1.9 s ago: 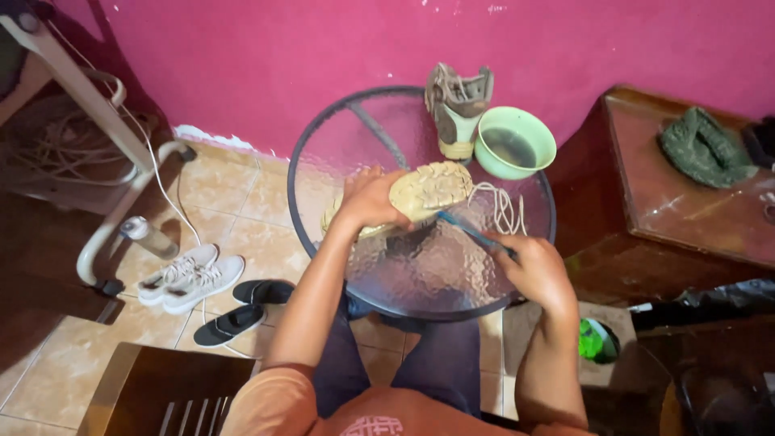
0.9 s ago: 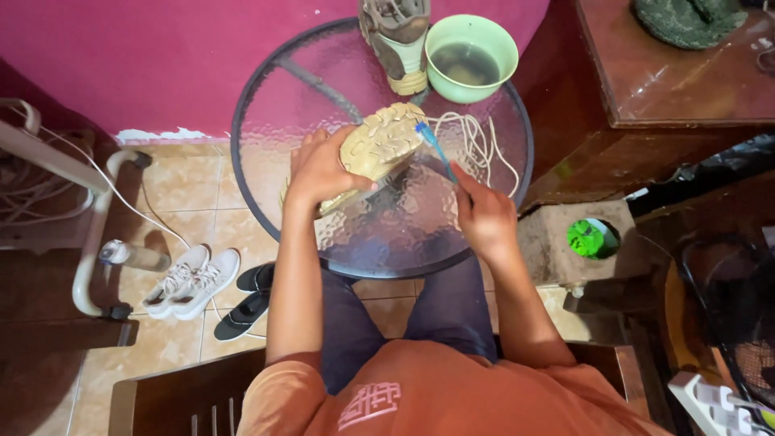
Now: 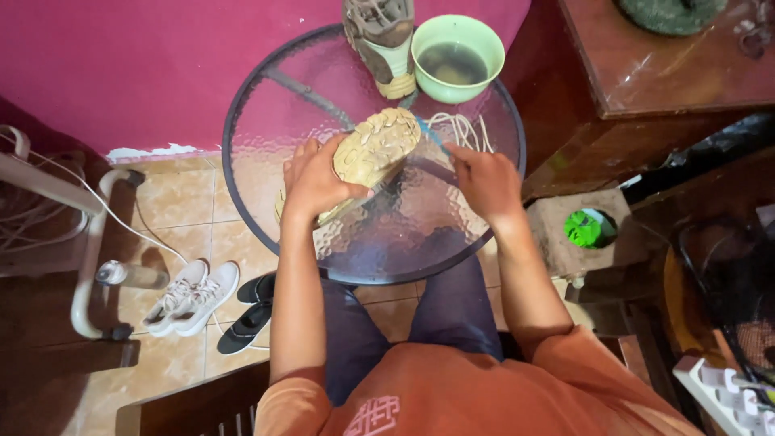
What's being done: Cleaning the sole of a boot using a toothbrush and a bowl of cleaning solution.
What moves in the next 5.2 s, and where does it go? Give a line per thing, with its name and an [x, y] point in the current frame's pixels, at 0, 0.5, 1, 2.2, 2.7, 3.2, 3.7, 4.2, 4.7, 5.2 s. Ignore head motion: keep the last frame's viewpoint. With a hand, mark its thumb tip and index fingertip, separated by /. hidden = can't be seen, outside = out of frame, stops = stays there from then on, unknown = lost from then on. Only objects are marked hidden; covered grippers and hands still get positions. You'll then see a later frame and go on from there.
brown boot with tan sole: [363, 157] [361, 158] [361, 159] [358, 157] [356, 157] [357, 155] [355, 152] [349, 159] stops
blue toothbrush: [438, 142] [422, 129] [439, 125] [414, 166] [406, 149] [392, 167] [398, 157] [384, 159] [390, 163] [414, 154]
left hand: [371, 196]/[350, 137] [371, 196]/[350, 137] [369, 197]/[348, 138] [365, 193]/[342, 136] [364, 193]/[339, 137] [365, 189]/[341, 135] [363, 188]/[338, 132] [354, 185]/[345, 138] stops
right hand: [453, 163]/[444, 152] [448, 151]/[433, 134] [471, 141]/[462, 125] [433, 191]/[426, 174] [423, 178]/[419, 161] [414, 203]/[406, 184] [426, 183]/[416, 168] [417, 190]/[403, 174] [419, 166]/[410, 165] [442, 156]/[436, 149]

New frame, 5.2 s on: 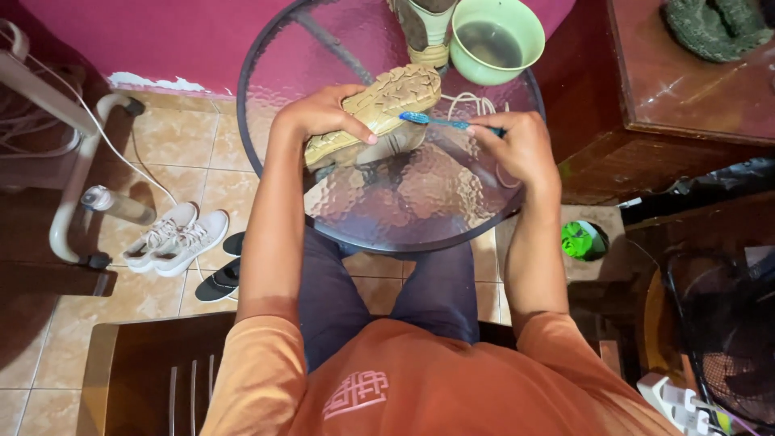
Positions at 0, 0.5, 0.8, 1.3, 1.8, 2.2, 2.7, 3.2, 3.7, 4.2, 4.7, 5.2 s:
brown boot with tan sole: [373, 117] [374, 115] [376, 109] [383, 110] [378, 126] [377, 130] [377, 127] [378, 122] [378, 126] [378, 128] [382, 127] [387, 139]
blue toothbrush: [442, 122] [414, 134] [440, 114] [437, 123] [464, 127] [439, 121] [421, 124] [414, 130] [400, 123] [401, 106] [409, 104] [455, 123]
left hand: [371, 141]/[367, 93] [374, 140]/[367, 91] [372, 136]/[367, 89] [380, 141]/[377, 90] [393, 160]/[376, 92] [394, 163]/[374, 95] [394, 160]/[375, 96] [392, 155]/[372, 92] [393, 156]/[374, 95] [392, 151]/[376, 96] [392, 145]/[377, 93] [405, 183]/[405, 117]
right hand: [470, 130]/[466, 122] [434, 144]/[429, 136] [459, 124]/[457, 117] [449, 134]/[447, 123] [474, 158]/[477, 138] [454, 161]/[445, 154] [435, 166]/[433, 146] [428, 170]/[425, 149] [413, 159]/[409, 138] [413, 141]/[410, 117] [420, 143]/[416, 118] [461, 161]/[459, 140]

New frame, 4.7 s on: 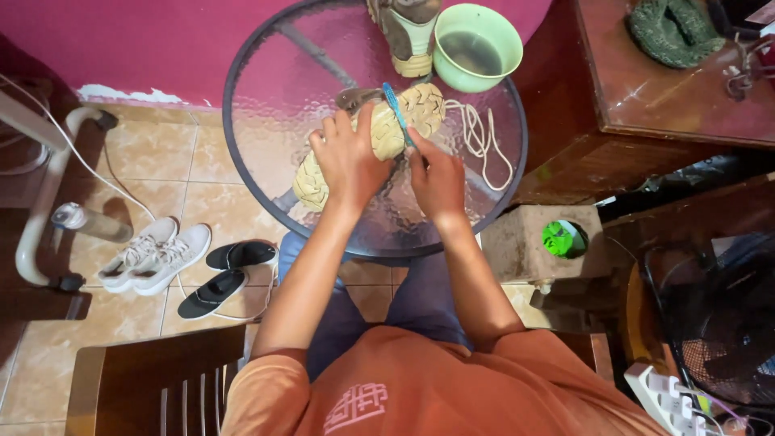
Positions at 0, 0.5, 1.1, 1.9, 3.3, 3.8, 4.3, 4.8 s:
brown boot with tan sole: [373, 138] [378, 150] [391, 146] [395, 143] [395, 146] [392, 145] [388, 146] [384, 138]
blue toothbrush: [400, 115] [444, 132] [449, 153] [474, 144] [407, 157] [444, 139] [417, 153] [422, 135]
left hand: [383, 155]/[368, 105] [397, 193]/[396, 128] [372, 179]/[320, 139] [372, 183]/[328, 152] [375, 185]/[333, 157] [371, 184]/[328, 155] [359, 175]/[323, 152] [348, 158]/[324, 152]
right hand: [411, 153]/[406, 129] [452, 170]/[449, 149] [467, 185]/[464, 167] [484, 181]/[476, 162] [433, 193]/[417, 174] [462, 179]/[451, 160] [442, 196]/[431, 198] [443, 178]/[435, 158]

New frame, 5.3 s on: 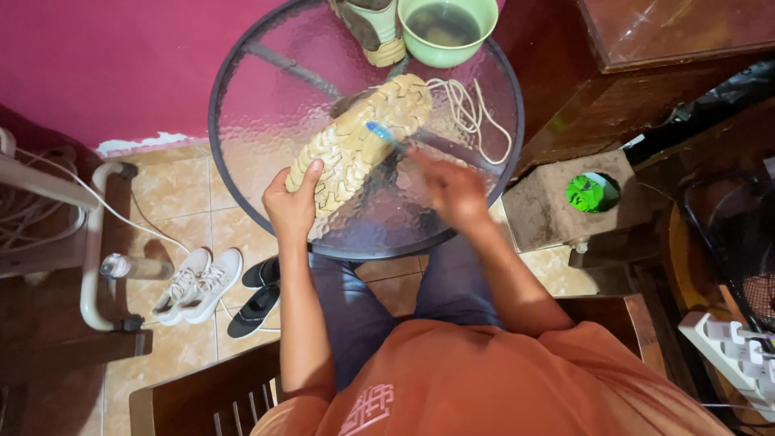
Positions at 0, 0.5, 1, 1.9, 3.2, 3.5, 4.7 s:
blue toothbrush: [391, 139] [434, 128] [414, 122] [412, 131] [412, 121] [407, 132] [382, 142]
left hand: [320, 162]/[308, 169] [320, 163]/[311, 172] [317, 162]/[314, 172] [318, 159]/[310, 184] [301, 155]/[295, 179] [305, 155]/[300, 178] [313, 155]/[307, 172]
right hand: [422, 178]/[415, 169] [479, 146]/[459, 133] [465, 115]/[431, 115] [457, 122]/[429, 125] [439, 154]/[422, 145] [443, 165]/[426, 155] [413, 177]/[398, 161]

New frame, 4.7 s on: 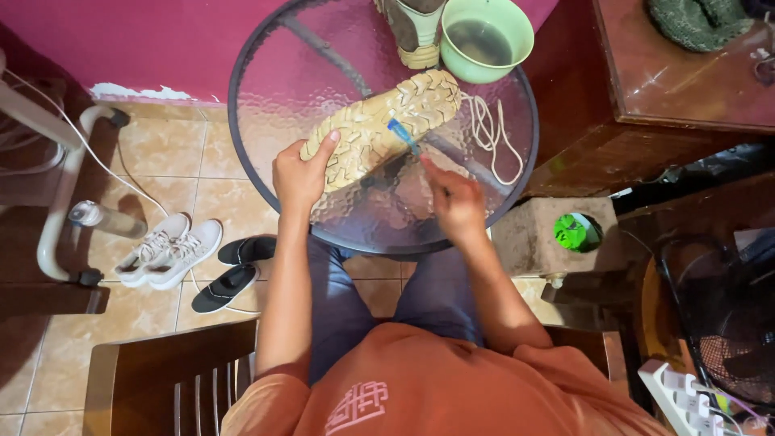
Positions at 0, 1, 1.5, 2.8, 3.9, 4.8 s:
brown boot with tan sole: [383, 127] [383, 124] [388, 128] [398, 137] [390, 127] [391, 130]
blue toothbrush: [408, 139] [405, 118] [413, 107] [409, 143] [424, 134] [428, 138]
left hand: [337, 138]/[325, 154] [362, 188]/[299, 115] [353, 196]/[321, 125] [359, 204]/[333, 134] [363, 199]/[323, 131] [365, 203]/[325, 136]
right hand: [430, 179]/[420, 160] [431, 160]/[417, 138] [434, 152]/[419, 129] [430, 194]/[421, 177] [446, 176]/[435, 154] [451, 178]/[443, 159]

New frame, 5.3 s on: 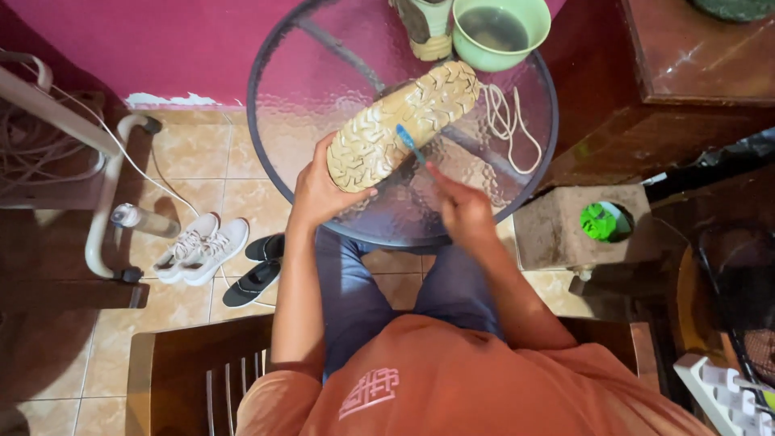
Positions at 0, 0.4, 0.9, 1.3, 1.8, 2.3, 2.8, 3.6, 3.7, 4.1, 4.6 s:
blue toothbrush: [413, 148] [434, 120] [389, 145] [387, 139] [385, 118] [400, 125] [414, 125] [389, 140] [400, 166] [403, 170] [417, 161]
right hand: [442, 198]/[431, 176] [458, 163]/[447, 140] [444, 163]/[431, 140] [429, 171]/[410, 153] [417, 158]/[403, 136] [428, 169]/[416, 148] [450, 167]/[434, 143] [425, 180]/[408, 161] [432, 194]/[414, 176] [437, 199]/[422, 182] [441, 195]/[431, 173]

